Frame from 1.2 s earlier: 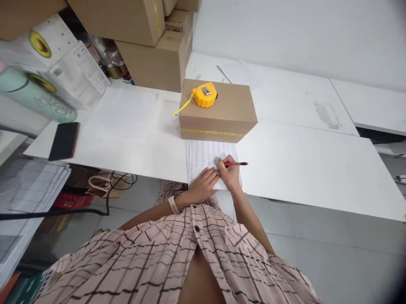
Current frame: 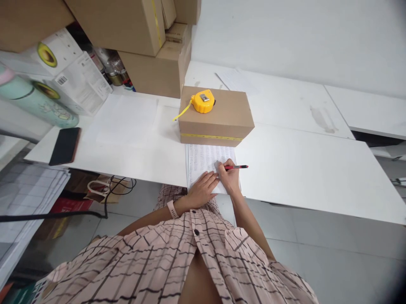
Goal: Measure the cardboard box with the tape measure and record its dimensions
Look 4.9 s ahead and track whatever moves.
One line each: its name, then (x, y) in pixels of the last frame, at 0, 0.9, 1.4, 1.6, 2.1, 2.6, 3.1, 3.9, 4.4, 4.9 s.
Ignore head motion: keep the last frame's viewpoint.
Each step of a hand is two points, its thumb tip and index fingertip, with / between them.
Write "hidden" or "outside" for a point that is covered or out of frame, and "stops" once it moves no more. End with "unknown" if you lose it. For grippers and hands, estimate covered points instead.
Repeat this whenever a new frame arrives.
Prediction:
yellow tape measure: (204, 101) (204, 101) (204, 99) (210, 104) (210, 136) (159, 96) (164, 99) (213, 141) (216, 143) (196, 147)
red and black pen: (233, 167) (235, 172) (219, 167) stops
left hand: (219, 195)/(220, 180) (219, 196)/(219, 182) (207, 107)/(203, 86) (215, 109)/(211, 89) (212, 129)/(211, 115) (161, 83)/(164, 90) (167, 86)/(167, 91) (217, 128)/(218, 135) (222, 132)/(221, 140) (201, 147)/(198, 133)
right hand: (220, 163)/(225, 170) (229, 164)/(229, 163) (233, 167)/(229, 159) (244, 162)/(241, 156) (240, 126)/(238, 139) (249, 100)/(249, 108) (245, 100)/(248, 110) (232, 76)/(222, 81) (220, 84)/(215, 90) (258, 75)/(246, 76)

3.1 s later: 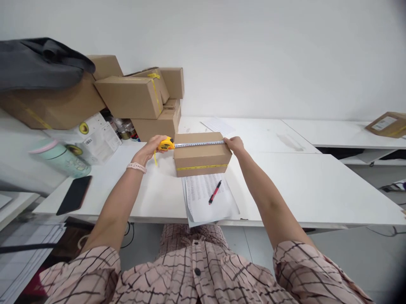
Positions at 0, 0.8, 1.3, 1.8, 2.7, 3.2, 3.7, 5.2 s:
yellow tape measure: (166, 144) (206, 169) (209, 170) (193, 175) (188, 164) (203, 186) (206, 190) (176, 171)
cardboard box with yellow tape stripe: (202, 154) (202, 154) (202, 154) (202, 154) (204, 143) (202, 143) (200, 144) (202, 151)
left hand: (168, 137)/(168, 139) (206, 159)/(209, 164) (209, 161)/(211, 167) (196, 173)/(193, 165) (191, 164)/(190, 156) (205, 184)/(204, 177) (209, 189)/(207, 181) (179, 171)/(174, 162)
right hand: (225, 138)/(229, 144) (211, 125)/(205, 128) (204, 130)/(202, 134) (227, 123)/(221, 124) (216, 126)/(214, 134) (212, 121)/(213, 132) (206, 124)/(213, 131) (221, 137)/(224, 135)

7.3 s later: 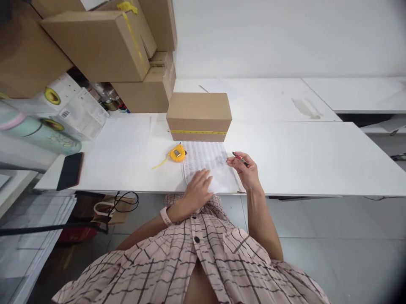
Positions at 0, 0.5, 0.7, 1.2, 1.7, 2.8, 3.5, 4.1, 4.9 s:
red and black pen: (241, 160) (231, 166) (236, 165) (240, 160) (235, 159) (227, 161) stops
left hand: (210, 189)/(211, 176) (212, 191)/(217, 183) (211, 191)/(217, 183) (207, 191)/(215, 184) (219, 192)/(220, 178) stops
right hand: (234, 160)/(235, 155) (218, 159)/(217, 165) (223, 158)/(223, 161) (228, 157)/(229, 165) (222, 157)/(225, 163) (216, 162)/(220, 167) stops

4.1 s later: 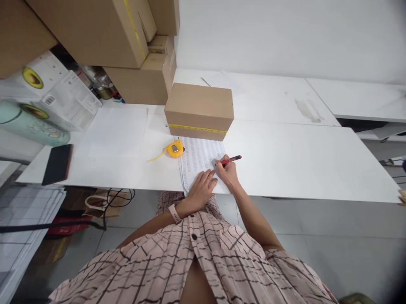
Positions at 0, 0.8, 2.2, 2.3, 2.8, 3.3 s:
left hand: (214, 192)/(215, 180) (214, 192)/(216, 180) (214, 192)/(216, 180) (213, 192)/(216, 180) (214, 192)/(216, 180) (188, 163)/(188, 156)
right hand: (217, 162)/(221, 167) (218, 162)/(221, 166) (218, 161)/(221, 166) (218, 160)/(221, 166) (219, 160)/(222, 165) (239, 158)/(232, 152)

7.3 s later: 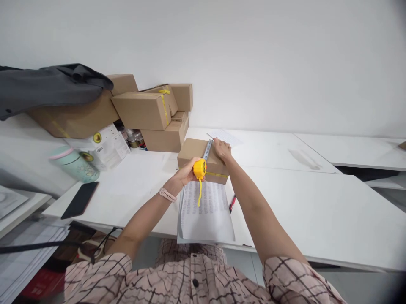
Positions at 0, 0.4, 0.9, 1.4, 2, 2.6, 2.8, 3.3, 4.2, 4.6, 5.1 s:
yellow tape measure: (200, 168) (203, 174) (203, 174) (179, 167) (177, 162) (204, 203) (204, 204) (206, 202) (193, 224) (196, 225) (189, 199)
left hand: (201, 158)/(205, 164) (206, 162)/(209, 169) (204, 164)/(207, 168) (179, 161)/(178, 160) (178, 158)/(176, 153) (205, 200)/(204, 194) (206, 201)/(206, 194) (209, 200)/(205, 192) (195, 229)/(195, 213) (199, 237)/(198, 208) (190, 208)/(191, 190)
right hand: (216, 138)/(212, 141) (212, 141)/(212, 143) (215, 139)/(214, 139) (231, 152)/(225, 153) (223, 142)/(221, 147) (217, 135)/(217, 145) (213, 137)/(217, 144) (212, 137)/(218, 144) (224, 163)/(219, 162) (232, 177)/(228, 186) (231, 199)/(237, 196)

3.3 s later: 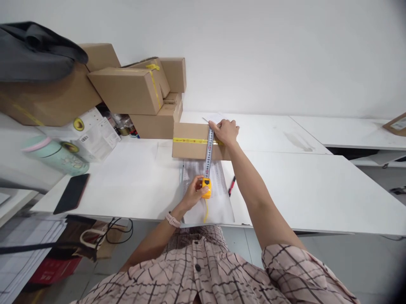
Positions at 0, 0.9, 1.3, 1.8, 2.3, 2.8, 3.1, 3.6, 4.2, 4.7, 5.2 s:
yellow tape measure: (206, 188) (194, 210) (198, 211) (188, 187) stops
red and black pen: (232, 186) (232, 186) (232, 186) (232, 184) (250, 186) (225, 194) (230, 194) (232, 193) stops
left hand: (209, 186)/(205, 179) (197, 215)/(196, 199) (201, 222)/(198, 195) (190, 195)/(190, 178) (216, 228)/(218, 207) (220, 224)/(220, 205) stops
right hand: (210, 121)/(216, 129) (224, 149)/(218, 148) (234, 163)/(228, 172) (230, 184)/(236, 181) (248, 188)/(246, 183) (218, 188)/(217, 190) (217, 189)/(221, 193) (219, 190)/(225, 196) stops

